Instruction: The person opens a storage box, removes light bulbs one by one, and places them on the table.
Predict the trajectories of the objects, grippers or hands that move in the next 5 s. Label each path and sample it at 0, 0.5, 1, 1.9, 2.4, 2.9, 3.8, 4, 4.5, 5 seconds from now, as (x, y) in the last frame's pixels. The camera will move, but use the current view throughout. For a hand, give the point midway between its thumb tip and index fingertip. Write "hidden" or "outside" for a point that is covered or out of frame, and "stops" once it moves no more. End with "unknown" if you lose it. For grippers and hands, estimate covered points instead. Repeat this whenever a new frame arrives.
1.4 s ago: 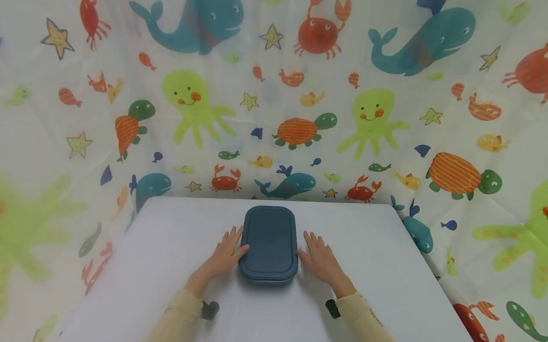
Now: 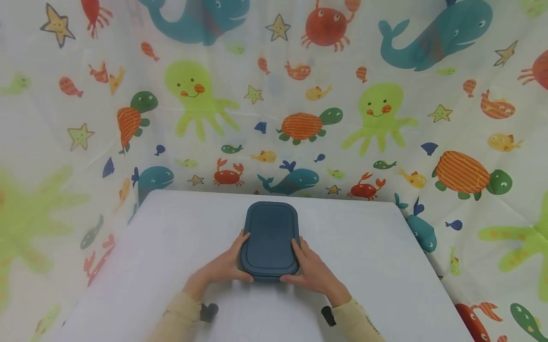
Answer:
dark blue box lid: (271, 238) (259, 235) (229, 238) (206, 250) (205, 252) stops
left hand: (247, 255) (234, 253) (201, 260) (175, 274) (177, 276) (176, 278) (203, 262) (221, 258) (245, 260) (247, 260)
right hand: (282, 259) (271, 258) (241, 265) (214, 277) (213, 280) (216, 284) (221, 270) (232, 260) (265, 239) (273, 235)

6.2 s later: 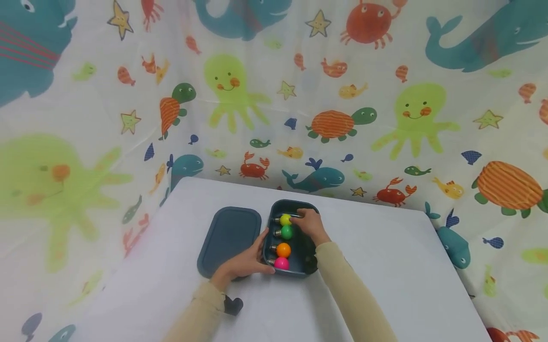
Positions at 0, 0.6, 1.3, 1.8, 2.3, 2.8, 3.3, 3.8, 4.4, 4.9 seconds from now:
yellow light bulb: (285, 219) (285, 219) (286, 220) (306, 211) (346, 209) (357, 224) (354, 226) stops
right hand: (290, 216) (284, 219) (283, 219) (304, 209) (346, 207) (357, 223) (356, 225) (356, 222) (337, 206) (311, 203)

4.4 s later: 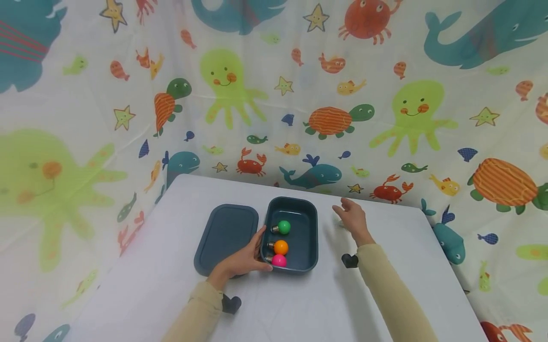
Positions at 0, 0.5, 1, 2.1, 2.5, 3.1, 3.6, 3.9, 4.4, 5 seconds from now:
green light bulb: (283, 227) (283, 227) (283, 227) (281, 223) (281, 224) (282, 225) (288, 220) (297, 215) (321, 213) (353, 223)
right hand: (335, 203) (309, 200) (293, 205) (281, 219) (280, 223) (280, 225) (286, 219) (294, 215) (321, 213) (354, 224)

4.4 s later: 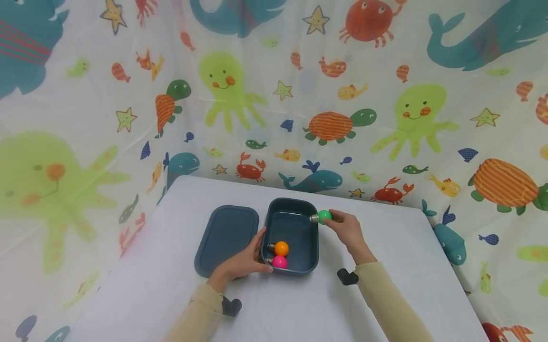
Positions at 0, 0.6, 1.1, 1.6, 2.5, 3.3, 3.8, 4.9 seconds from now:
green light bulb: (324, 217) (355, 226) (356, 235) stops
right hand: (322, 215) (356, 227) (358, 237) unknown

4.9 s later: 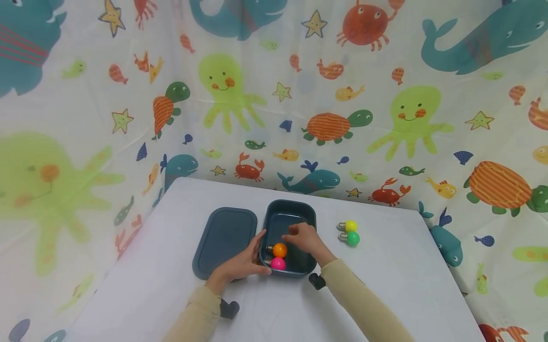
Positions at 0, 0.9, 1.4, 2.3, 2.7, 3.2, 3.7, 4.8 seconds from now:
orange light bulb: (279, 250) (279, 250) (282, 243) (305, 235) (320, 232) (338, 241) (353, 250) (354, 251)
right hand: (281, 234) (274, 251) (278, 244) (301, 236) (317, 233) (336, 241) (350, 252) (356, 251)

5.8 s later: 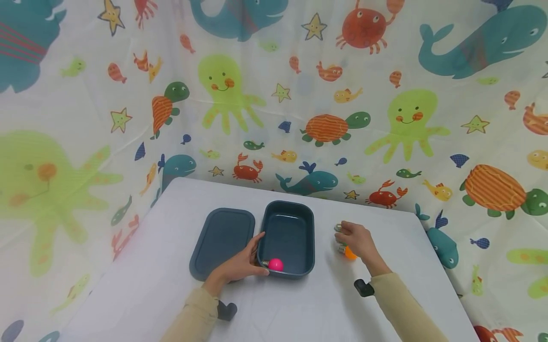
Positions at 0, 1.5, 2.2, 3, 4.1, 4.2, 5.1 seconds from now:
pink light bulb: (275, 265) (275, 265) (275, 265) (273, 264) (304, 244) (310, 244) (350, 250)
right hand: (335, 230) (282, 246) (276, 258) (272, 265) (301, 244) (307, 244) (349, 250)

